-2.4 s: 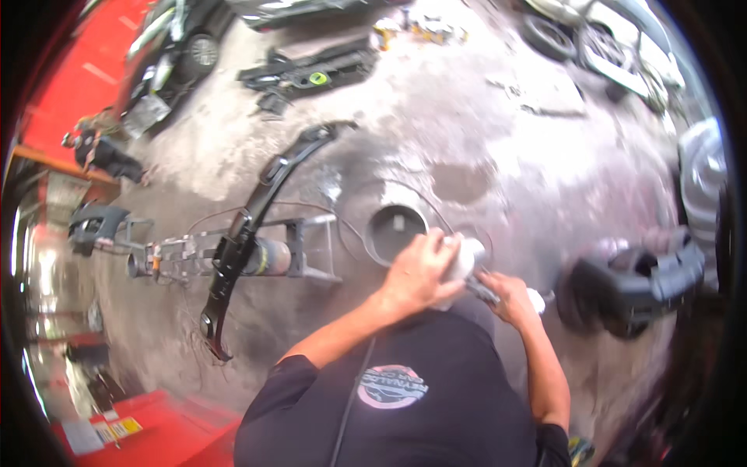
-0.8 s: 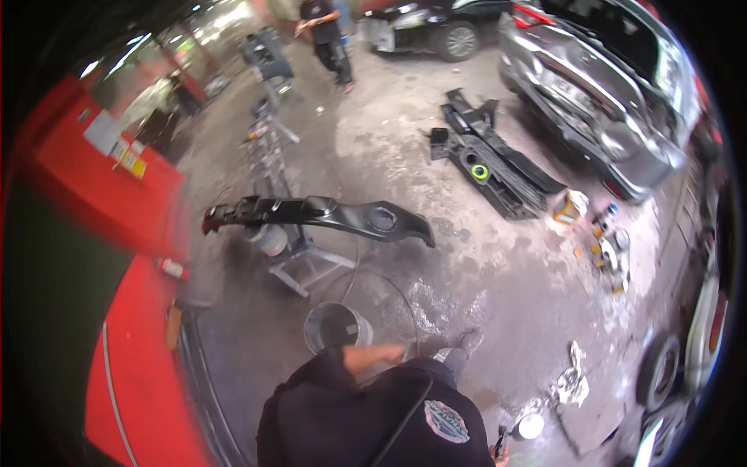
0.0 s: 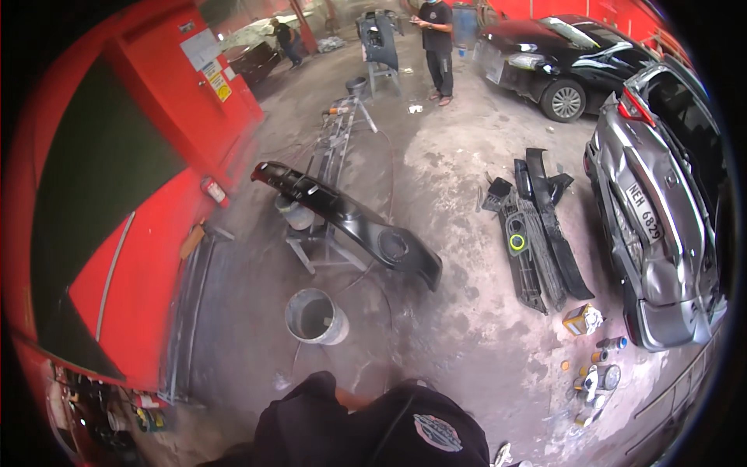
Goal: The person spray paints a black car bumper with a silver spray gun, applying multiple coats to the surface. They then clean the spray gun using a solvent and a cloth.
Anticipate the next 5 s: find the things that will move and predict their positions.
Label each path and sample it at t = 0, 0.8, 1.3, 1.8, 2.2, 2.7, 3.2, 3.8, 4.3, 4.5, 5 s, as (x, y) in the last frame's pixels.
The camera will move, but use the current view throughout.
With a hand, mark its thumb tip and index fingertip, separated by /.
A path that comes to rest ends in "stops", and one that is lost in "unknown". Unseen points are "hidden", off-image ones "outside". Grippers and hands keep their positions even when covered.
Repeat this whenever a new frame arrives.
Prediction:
silver spray gun: hidden hidden outside outside outside outside outside outside outside outside (556, 462)
thin dark air hose: (389, 313) (400, 348) (427, 366) (455, 383) (417, 362) (428, 439) outside outside outside outside hidden
left hand: (359, 391)/(359, 392) (364, 419)/(364, 420) (375, 392)/(375, 392) (435, 381)/(436, 382) (444, 390)/(443, 390) (442, 384)/(439, 384) (449, 366)/(447, 365) (536, 380)/(534, 379) (520, 436)/(522, 433) (515, 447)/(513, 444) (552, 429)/(551, 429)
right hand: (507, 437)/(516, 435) (529, 446)/(532, 445) outside outside outside outside outside outside outside outside (554, 459)/(553, 464)

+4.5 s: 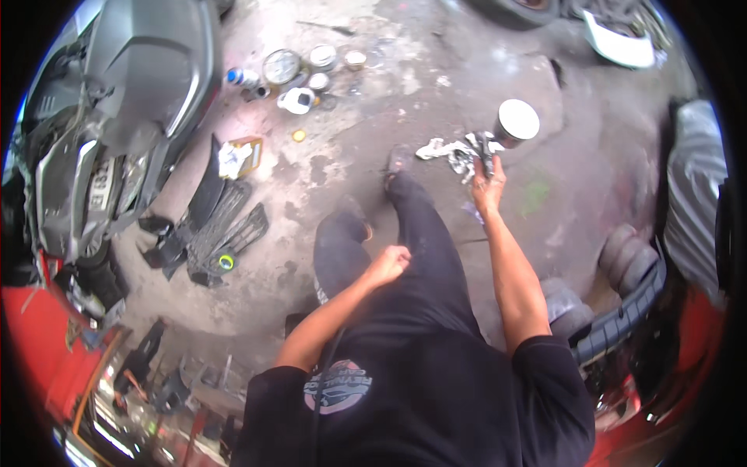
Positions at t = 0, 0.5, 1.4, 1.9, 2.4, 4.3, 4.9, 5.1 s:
silver spray gun: (484, 152) (430, 103) (440, 112) (440, 98) (467, 119) (458, 126) stops
white spray gun cup lid: (518, 119) (445, 79) (407, 103) (288, 66) (283, 63) (292, 74) stops
left hand: (411, 268)/(409, 262) (380, 185)/(380, 178) (420, 108)/(417, 79) (296, 69)/(283, 54) (281, 62)/(270, 53) (435, 151)/(444, 128) stops
right hand: (480, 161)/(486, 158) (426, 113)/(433, 109) (442, 119)/(441, 105) (432, 109)/(440, 102) (459, 122)/(456, 111) (447, 133)/(450, 133) stops

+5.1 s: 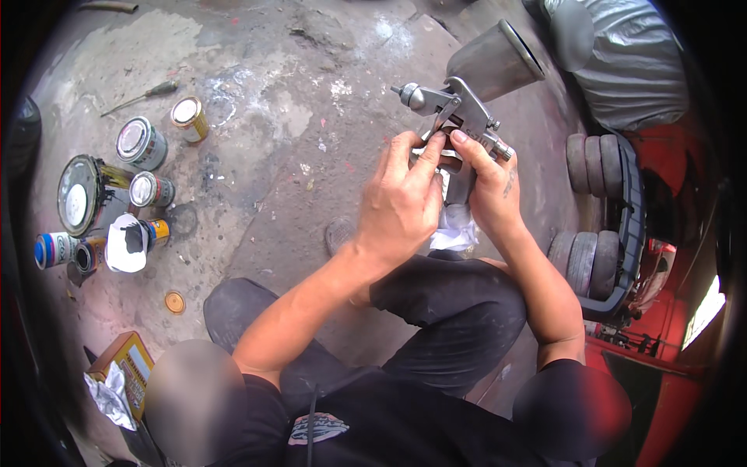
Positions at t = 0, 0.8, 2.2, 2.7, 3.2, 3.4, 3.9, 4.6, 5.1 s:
silver spray gun: (465, 107) (447, 105) (455, 111) (472, 113) (478, 115) (476, 115) (481, 116) stops
left hand: (431, 180)/(437, 133) (418, 150)/(417, 137) (426, 164)/(431, 147) (398, 135)/(401, 128) (444, 156)/(448, 132) (451, 166)/(454, 133) (454, 168)/(460, 139) (454, 174)/(461, 133) (459, 180)/(461, 136)
right hand: (459, 133)/(445, 133) (448, 134)/(436, 130) (463, 125)/(430, 126) (480, 129)/(456, 133) (482, 132)/(463, 135) (483, 132)/(461, 133) (498, 131)/(464, 130) (502, 136)/(467, 135) (505, 138)/(469, 134)

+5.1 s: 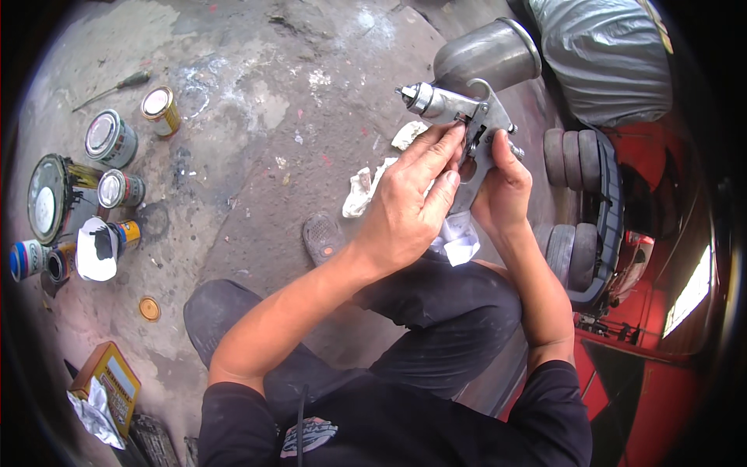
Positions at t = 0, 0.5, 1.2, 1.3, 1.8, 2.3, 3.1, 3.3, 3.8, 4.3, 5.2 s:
silver spray gun: (483, 110) (457, 112) (455, 108) (457, 108) (451, 109) (428, 104) (378, 124) (326, 153) (257, 216) (226, 235) (194, 258)
gold paint thinner can: (111, 384) (111, 384) (111, 384) (111, 384) (111, 384) (111, 384) (111, 384) (111, 384) (111, 390) (108, 399) (115, 371)
white cloth: (96, 413) (96, 413) (96, 413) (96, 413) (96, 413) (96, 413) (96, 413) (91, 405) (107, 415) (97, 421) (122, 358)
left hand: (454, 176)/(457, 128) (423, 124)/(441, 121) (427, 113)/(434, 131) (428, 114)/(436, 130) (423, 117)/(426, 119) (407, 120)/(417, 107) (134, 322)/(98, 314) (99, 400)/(79, 402) (121, 419)/(89, 413) (117, 438)/(76, 409) (100, 371)/(103, 312)
right hand: (502, 133)/(464, 127) (470, 136)/(450, 117) (460, 135)/(445, 122) (462, 133)/(446, 120) (451, 137)/(439, 122) (438, 133)/(425, 111) (409, 135)/(388, 104) (352, 169)/(332, 131) (282, 233)/(243, 210) (245, 243)/(207, 231) (218, 259)/(186, 259)

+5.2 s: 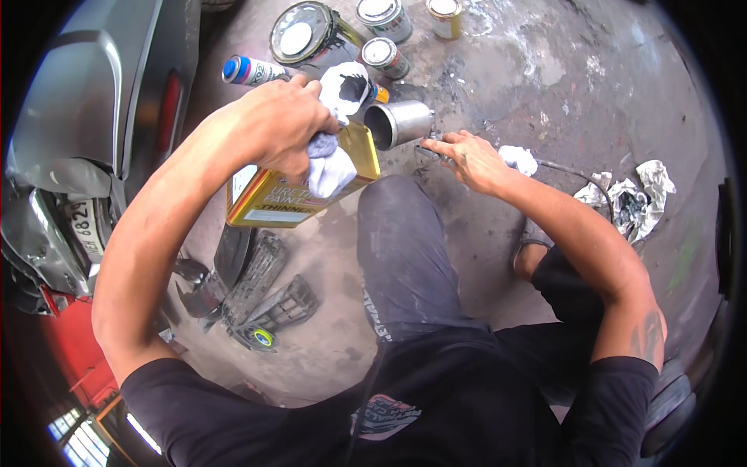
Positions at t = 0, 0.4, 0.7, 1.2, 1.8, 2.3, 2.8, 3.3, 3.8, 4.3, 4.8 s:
silver spray gun: (432, 147) (434, 147) (433, 149) (438, 153) (442, 153) (448, 154) (480, 142) (509, 146) (499, 151) (494, 144) (494, 151)
white spray gun cup lid: (295, 39) (295, 39) (295, 39) (295, 39) (295, 39) (295, 39) (295, 39) (295, 39) (295, 36) (459, 85) (466, 90)
gold paint thinner can: (298, 181) (299, 176) (294, 178) (297, 175) (303, 172) (294, 158) (263, 187) (263, 196) stops
white cloth: (328, 167) (354, 160) (361, 166) (375, 160) (359, 153) (266, 185) (241, 200) (230, 217) stops
thin dark air hose: (584, 176) (589, 178) (592, 178) (598, 183) (596, 180) (571, 185) hidden hidden hidden hidden hidden
left hand: (289, 168)/(328, 131) (313, 159)/(345, 131) (322, 156)/(341, 136) (326, 151)/(345, 136) (308, 151)/(348, 127) (264, 210)/(267, 157) (260, 215)/(227, 195) (272, 129)/(252, 116) (309, 42)/(284, 34) (463, 124)/(448, 79) (466, 127)/(451, 90)
right hand: (452, 161)/(424, 144) (457, 168)/(426, 147) (447, 170)/(425, 149) (449, 175)/(428, 154) (454, 169)/(431, 148) (460, 169)/(440, 146) (492, 160)/(471, 132) (520, 166)/(504, 136) (511, 169)/(496, 140) (501, 162)/(487, 132) (498, 167)/(486, 138)

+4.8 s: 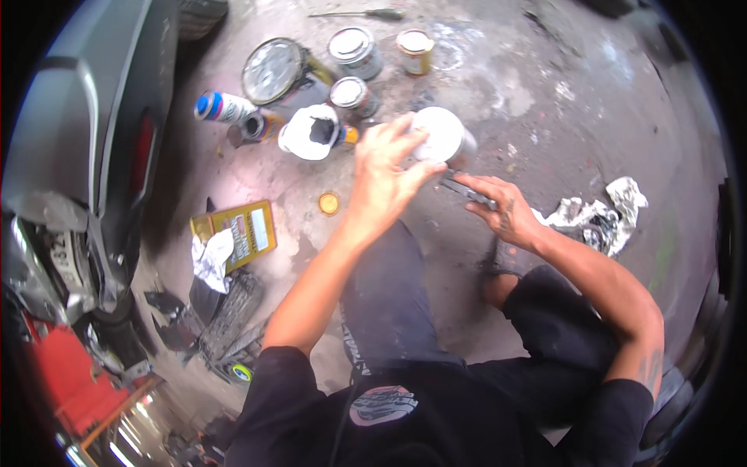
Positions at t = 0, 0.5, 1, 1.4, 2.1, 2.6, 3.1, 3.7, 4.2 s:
silver spray gun: (463, 189) (480, 178) (455, 190) (479, 189) (497, 223) (492, 234) (500, 232) (497, 212) (500, 213)
white spray gun cup lid: (435, 134) (463, 119) (421, 139) hidden hidden hidden hidden hidden hidden
white cloth: (212, 259) (209, 251) (272, 208) (460, 135) (512, 188) (542, 200) (550, 196) (541, 172) (540, 173)
thin dark air hose: hidden hidden hidden hidden (585, 300) (581, 287) (583, 284) (583, 271) (579, 270)
left hand: (435, 171)/(421, 134) (219, 243)/(197, 241) (263, 215)/(248, 200) (477, 152)/(454, 108) (511, 186)/(508, 149) (524, 194)/(526, 158) (524, 193)/(526, 161) (514, 174)/(511, 146) (525, 177)/(522, 146)
right hand: (467, 205)/(455, 178) (491, 192)/(479, 165) (464, 206)/(448, 179) (480, 214)/(465, 181) (486, 243)/(490, 208) (483, 239)/(486, 208) (488, 235)/(490, 206) (497, 238)/(487, 202) (502, 239)/(492, 205)

